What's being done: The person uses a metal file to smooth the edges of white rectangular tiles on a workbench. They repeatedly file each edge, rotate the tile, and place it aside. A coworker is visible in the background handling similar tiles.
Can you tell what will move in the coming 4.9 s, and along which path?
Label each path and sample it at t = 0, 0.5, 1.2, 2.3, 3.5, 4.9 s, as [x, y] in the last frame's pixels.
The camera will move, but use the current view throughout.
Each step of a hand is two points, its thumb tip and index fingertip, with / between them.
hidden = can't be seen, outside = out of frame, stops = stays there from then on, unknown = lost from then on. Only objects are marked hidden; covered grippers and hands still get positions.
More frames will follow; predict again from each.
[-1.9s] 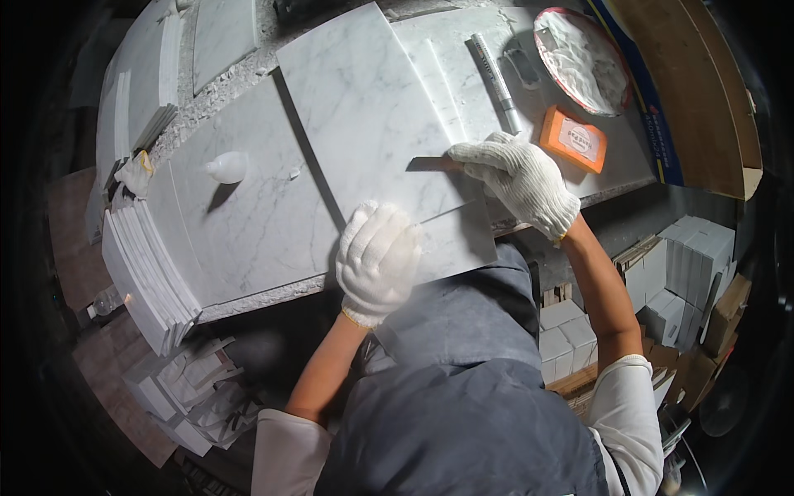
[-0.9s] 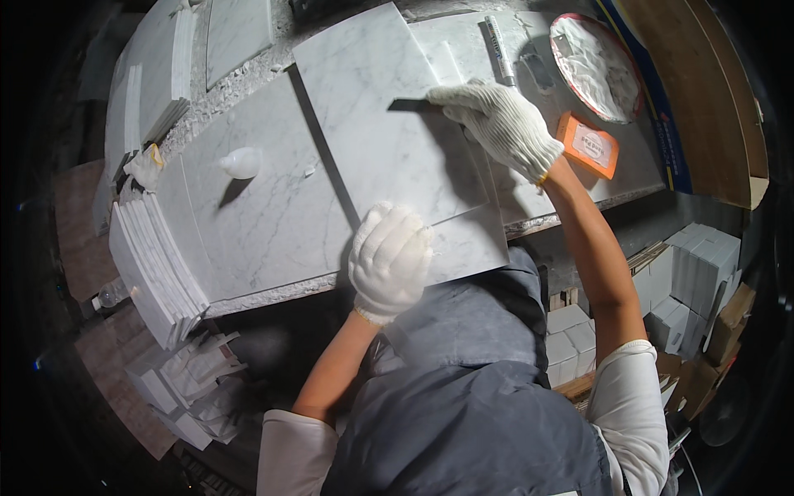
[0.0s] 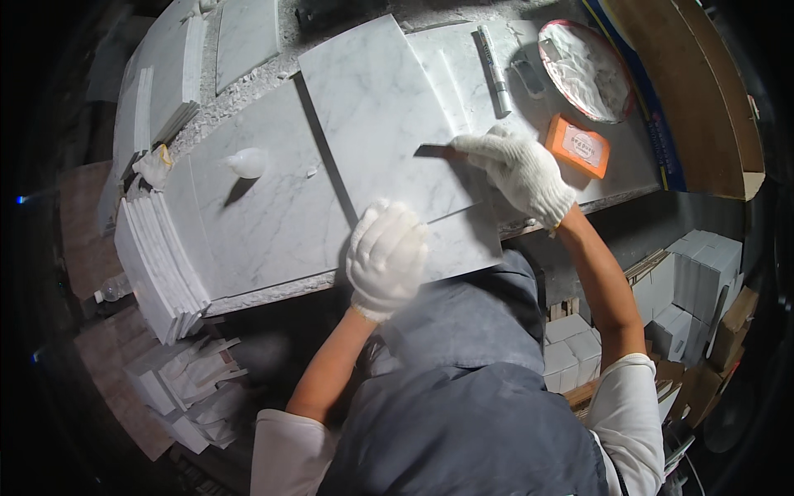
flat metal blade (file): [435, 151] [557, 200] [557, 181] [587, 107] [519, 172] [467, 182]
small translucent squeeze bottle: [248, 162] [248, 162] [248, 162] [248, 162] [248, 162] [345, 203]
left hand: [420, 243]/[422, 226] [452, 221]/[447, 188] [485, 251]/[482, 253] [492, 275]/[490, 260] [405, 246]/[398, 233] [373, 201]/[344, 183]
right hand: [483, 167]/[451, 140] [564, 228]/[558, 211] [574, 219]/[573, 187] [615, 119]/[606, 112] [531, 203]/[528, 175] [497, 214]/[481, 188]

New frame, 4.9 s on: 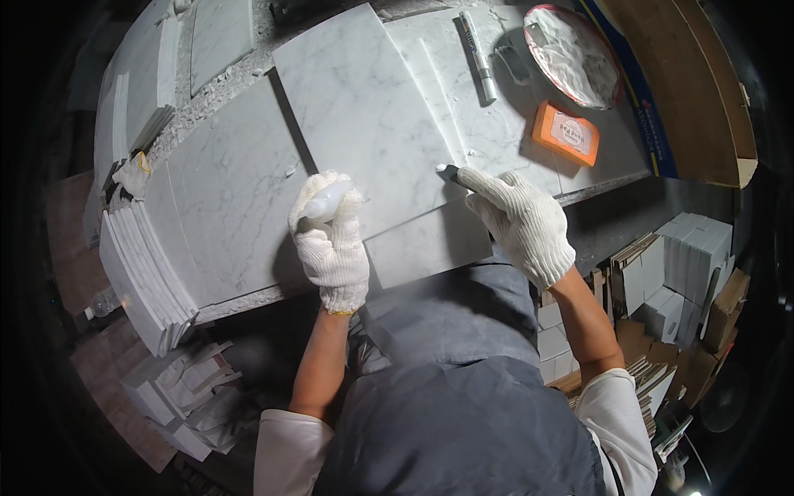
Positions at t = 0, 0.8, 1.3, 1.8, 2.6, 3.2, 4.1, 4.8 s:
flat metal blade (file): [452, 174] [445, 160] [445, 159] [443, 161] [483, 160] [487, 157] [486, 158] [501, 168]
small translucent squeeze bottle: [325, 202] [346, 193] [357, 190] [362, 189] [387, 179] [397, 174] [399, 173] [230, 159]
left hand: [354, 198]/[323, 181] [361, 198]/[327, 172] [372, 196]/[338, 169] [372, 197]/[343, 167] [356, 183]/[374, 159] [359, 179]/[382, 159] [360, 184]/[385, 159] [241, 158]/[222, 158]
right hand: [484, 205]/[467, 179] [478, 194]/[456, 168] [474, 201]/[457, 167] [470, 203]/[454, 169] [494, 199]/[496, 169] [496, 194]/[496, 165] [499, 193]/[497, 160] [504, 190]/[500, 160]

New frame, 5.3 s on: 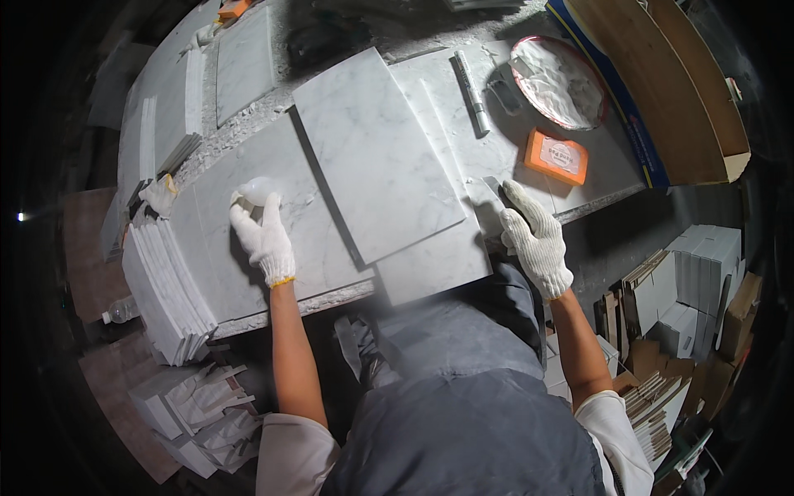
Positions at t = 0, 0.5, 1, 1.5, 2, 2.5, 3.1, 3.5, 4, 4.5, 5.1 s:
flat metal blade (file): [496, 188] [548, 154] [561, 114] [556, 113] [484, 188] [481, 185] [546, 180] [563, 198] [530, 161] [428, 174] [421, 179]
left hand: [271, 197]/[243, 196] [408, 232]/[372, 195] [438, 234]/[412, 188] [435, 233]/[412, 190] [439, 229]/[418, 185] [457, 220]/[431, 171] [441, 225]/[413, 162] [410, 168]/[384, 125] [447, 201]/[422, 143] [426, 261]/[427, 245] [416, 252]/[416, 243]
right hand: [504, 214]/[506, 185] [556, 183]/[557, 156] [574, 126]/[569, 108] [569, 123]/[566, 108] [505, 202]/[496, 179] [499, 207]/[499, 176] [541, 215]/[547, 186] [556, 215]/[546, 207] [539, 195]/[536, 171] [467, 185]/[453, 165] [460, 187]/[445, 172]

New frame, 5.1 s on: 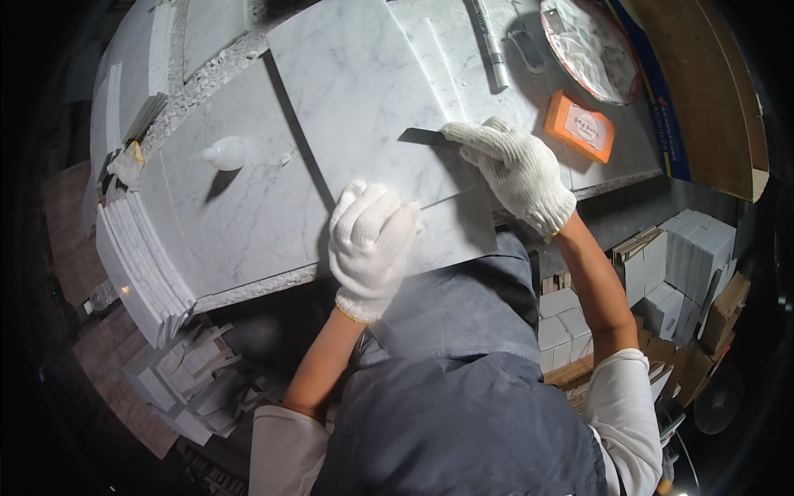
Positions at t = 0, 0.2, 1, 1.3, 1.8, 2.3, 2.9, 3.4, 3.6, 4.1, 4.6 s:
flat metal blade (file): [422, 136] [416, 129] [420, 157] [417, 134] [423, 163] [417, 149] [419, 156] [502, 226] [532, 228] [563, 186] [555, 185]
left hand: [412, 222]/[413, 213] [410, 216]/[412, 208] [409, 209]/[417, 205] [412, 207]/[417, 207] [410, 214]/[413, 205] [408, 213]/[410, 201] [410, 219]/[411, 202] [394, 154]/[379, 120] [452, 185]/[439, 126] [491, 344]/[504, 300] [466, 306]/[468, 274]
right hand: [468, 149]/[450, 130] [465, 145]/[445, 126] [471, 153]/[446, 140] [467, 136]/[440, 123] [470, 154]/[442, 146] [468, 151]/[443, 142] [469, 144]/[442, 136] [533, 236]/[519, 214] [555, 238]/[542, 213] [570, 216]/[554, 175] [548, 229]/[530, 194]

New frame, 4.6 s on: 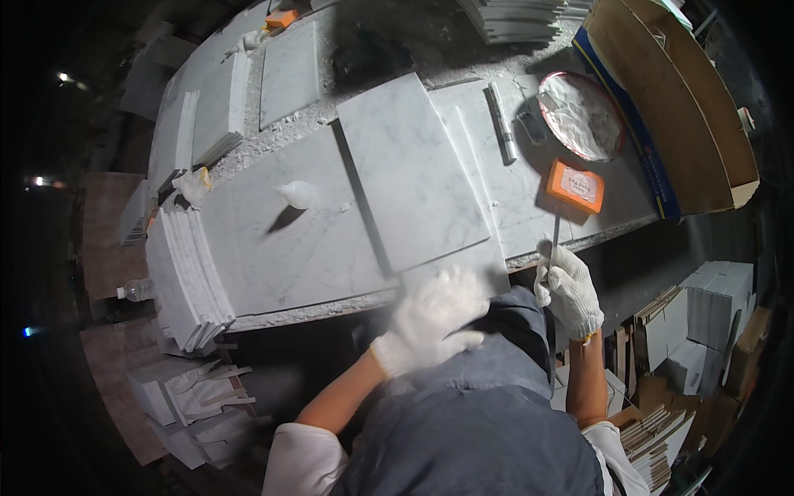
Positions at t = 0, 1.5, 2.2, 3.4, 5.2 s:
flat metal blade (file): [556, 234] [504, 190] [544, 225] [528, 216] [442, 250]
left hand: [482, 334]/[484, 307] [448, 233]/[440, 198] [423, 116]/[401, 83] [467, 301]/[473, 280] [444, 285]/[446, 279]
right hand: [550, 269]/[538, 247] [502, 220]/[493, 220] [533, 256]/[531, 238] [523, 250]/[521, 226] [525, 203]/[531, 186]

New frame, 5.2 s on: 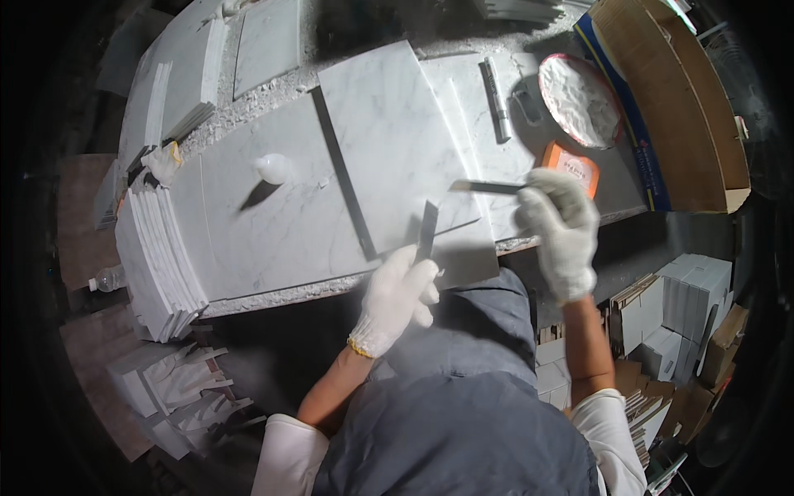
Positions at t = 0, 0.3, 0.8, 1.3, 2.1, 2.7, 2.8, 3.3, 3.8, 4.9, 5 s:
flat metal blade (file): [486, 187] [443, 215] [440, 215] [412, 238] [415, 242] [423, 230] [441, 210] [435, 220] [420, 243] [444, 206] [429, 229]
right hand: [522, 185]/[528, 168] [470, 226]/[478, 214] [464, 235]/[468, 217] [442, 252]/[424, 228] [446, 254]/[425, 235] [453, 253]/[432, 230] [462, 237]/[451, 210] [457, 248]/[445, 224] [448, 255]/[423, 235] [461, 240]/[447, 217] [455, 247]/[437, 228]

